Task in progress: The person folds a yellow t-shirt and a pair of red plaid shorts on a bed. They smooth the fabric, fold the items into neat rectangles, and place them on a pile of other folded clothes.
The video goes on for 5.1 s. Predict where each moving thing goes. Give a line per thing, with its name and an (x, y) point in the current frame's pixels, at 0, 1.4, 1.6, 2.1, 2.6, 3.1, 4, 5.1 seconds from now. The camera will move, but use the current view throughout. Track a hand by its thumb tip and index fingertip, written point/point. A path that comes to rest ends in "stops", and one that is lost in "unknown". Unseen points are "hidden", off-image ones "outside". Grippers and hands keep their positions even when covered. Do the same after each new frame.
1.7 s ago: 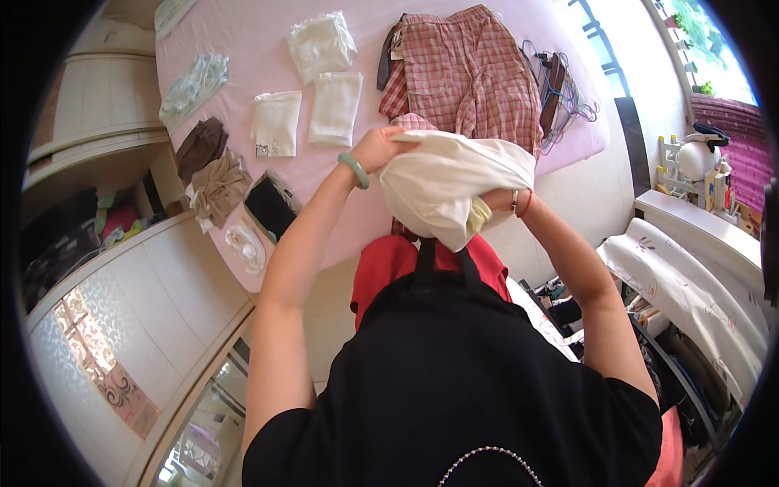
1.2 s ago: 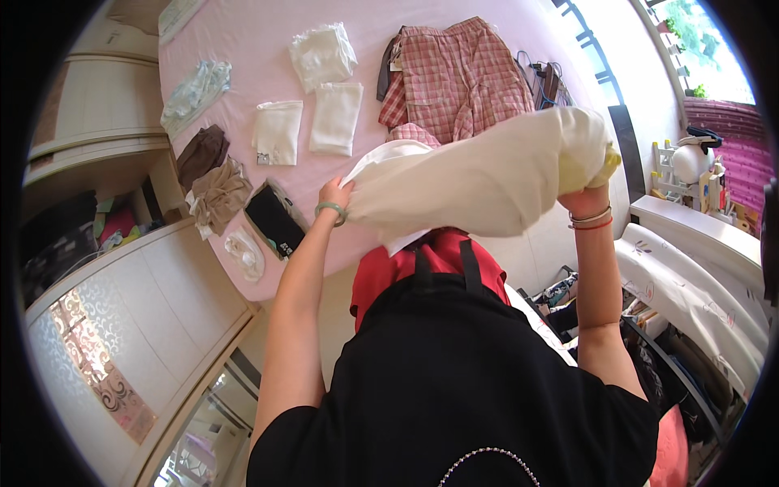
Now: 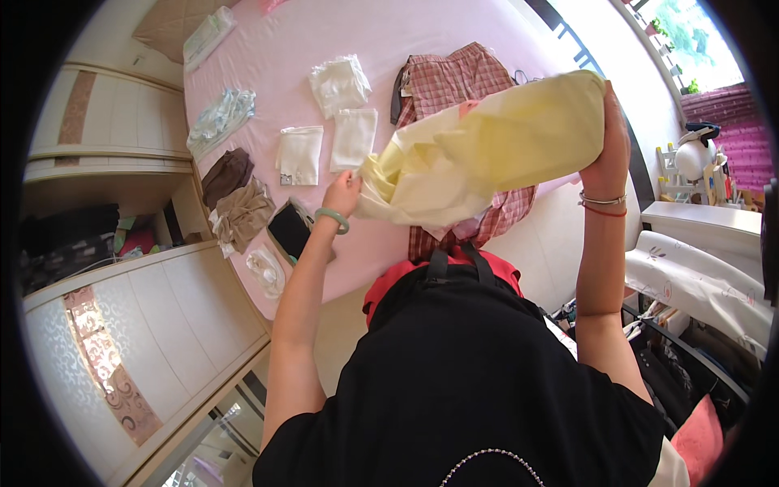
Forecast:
white t-shirt with yellow sleeves: (469, 156) (418, 162) (422, 168) (377, 186) (336, 181) (395, 162) (361, 165) (345, 182)
left hand: (361, 176)/(356, 175) (369, 90)/(370, 103) (366, 81)/(373, 97) (273, 98)/(264, 132) (221, 114)/(213, 136) (375, 149)/(354, 136) (320, 116)/(335, 100) (308, 107)/(319, 105)
right hand: (605, 97)/(591, 77) (503, 206)/(505, 210) (450, 236)/(450, 234) (392, 144)/(381, 111) (392, 107)/(382, 118) (388, 65)/(372, 83) (377, 171)/(369, 165) (362, 125)/(357, 85)

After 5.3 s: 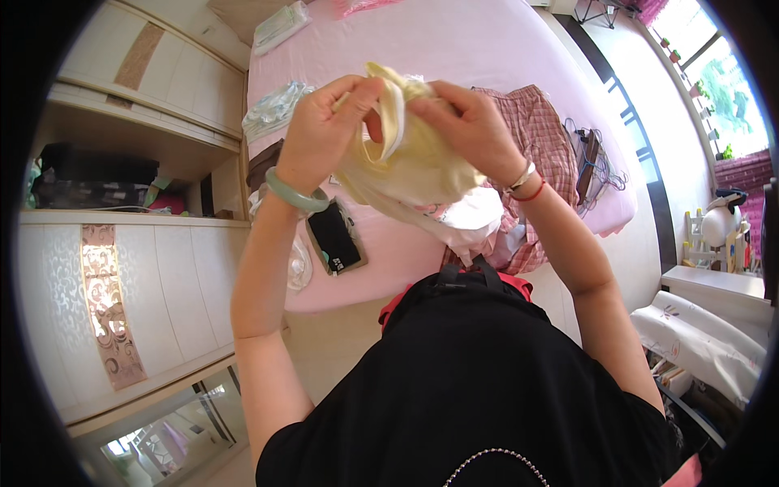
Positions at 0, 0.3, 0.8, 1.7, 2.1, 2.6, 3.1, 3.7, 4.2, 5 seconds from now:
white t-shirt with yellow sleeves: (414, 164) (400, 152) (402, 158) (389, 168) (379, 164) (362, 163) (310, 113) (295, 97) (284, 99) (146, 281)
left hand: (375, 84)/(386, 98) (266, 87)/(295, 93) (318, 111)/(323, 103) (235, 104)/(245, 93) (224, 115)/(244, 112) (217, 132)/(223, 116) (98, 82)/(99, 66) (93, 83)/(102, 67) (102, 106)/(120, 92) (60, 228)/(46, 149)
right hand: (419, 105)/(420, 101) (503, 60)/(484, 58) (496, 63)/(501, 56) (502, 71)/(496, 63) (494, 33)/(466, 26) (491, 25)/(484, 16) unknown

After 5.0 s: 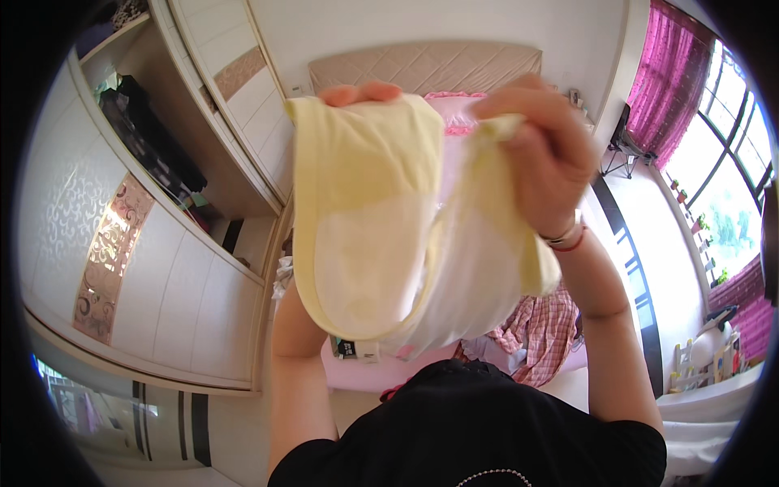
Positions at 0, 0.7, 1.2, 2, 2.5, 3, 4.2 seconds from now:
white t-shirt with yellow sleeves: (420, 225) (422, 253) (451, 257) (432, 219) (387, 208) (361, 247) (379, 210)
left hand: (316, 143)/(338, 88) (387, 119)/(413, 101) (442, 165)/(430, 147) (361, 86)/(365, 81) (267, 72)/(277, 62) (246, 81)/(255, 92) (247, 84)/(256, 81)
right hand: (491, 129)/(494, 111) (419, 158)/(427, 148) (443, 147)/(457, 146) (478, 229)/(492, 207) (447, 301)/(451, 287) (447, 263)/(423, 286) (450, 267)/(457, 256)

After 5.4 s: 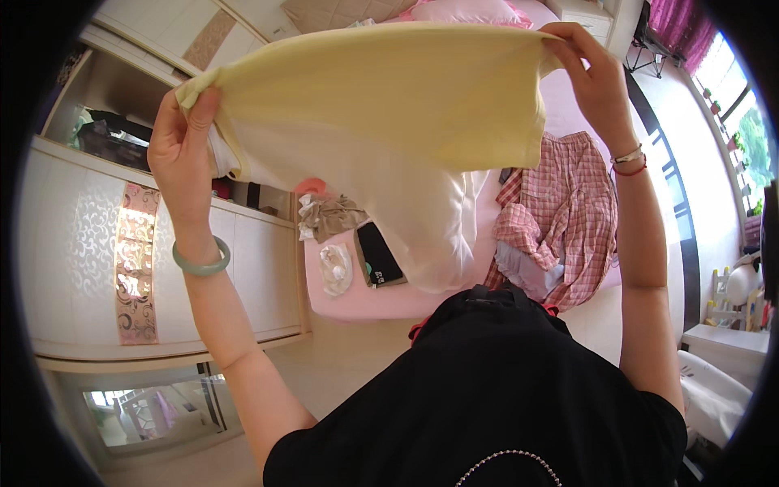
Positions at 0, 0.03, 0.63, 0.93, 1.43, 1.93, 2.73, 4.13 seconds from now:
white t-shirt with yellow sleeves: (389, 134) (388, 133) (385, 125) (379, 114) (383, 149) (442, 185) (476, 171) (448, 153)
left hand: (204, 93)/(206, 80) (203, 90)/(203, 77) (236, 60)/(232, 49) (208, 38)/(205, 26) (203, 21)/outside (313, 108)/(359, 106) (338, 147)/(364, 148) (355, 136)/(347, 108)
right hand: (553, 42)/(545, 30) (554, 40)/(545, 28) (556, 27)/(549, 23) outside (578, 81)/(557, 64) (496, 171)/(473, 168) (555, 120)/(531, 122) (519, 104)/(519, 69)

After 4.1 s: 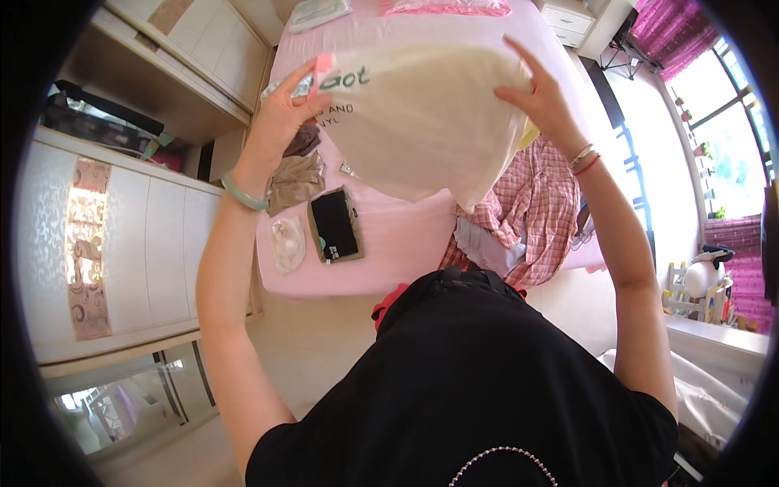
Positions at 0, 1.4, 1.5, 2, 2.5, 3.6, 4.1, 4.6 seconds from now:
white t-shirt with yellow sleeves: (426, 119) (500, 61) (512, 49) (526, 166) (502, 235) (503, 211) (508, 205) (505, 213)
left hand: (326, 94)/(319, 65) outside outside (471, 178)/(471, 164) (443, 284)/(446, 275) (472, 147)/(473, 146) (468, 219)/(477, 212) (482, 233)/(486, 222)
right hand: (506, 78)/(509, 45) (568, 10)/(566, 9) (584, 5)/(582, 4) (573, 205)/(576, 198) (526, 302)/(533, 295) (542, 175)/(544, 170) (534, 235)/(531, 221) (543, 238)/(546, 224)

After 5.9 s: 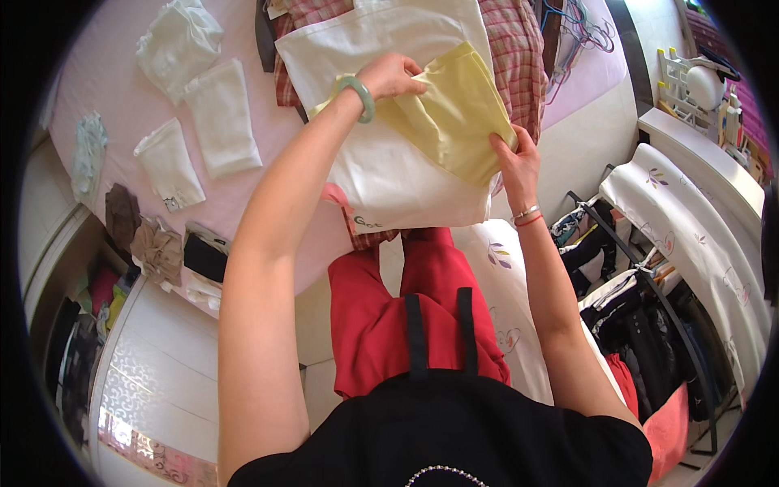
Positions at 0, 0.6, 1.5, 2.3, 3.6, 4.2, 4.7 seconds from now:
left hand: (425, 88)/(417, 79) (398, 183)/(405, 151) (413, 138)/(424, 110) (372, 222)/(358, 223) (307, 168)/(312, 153) (324, 188)/(317, 174) (381, 178)/(375, 148)
right hand: (492, 135)/(498, 130) (475, 164)/(483, 148) (466, 167)/(487, 142) (473, 206)/(494, 183) (499, 146)/(498, 153) (491, 137)/(499, 143) (432, 166)/(430, 129)

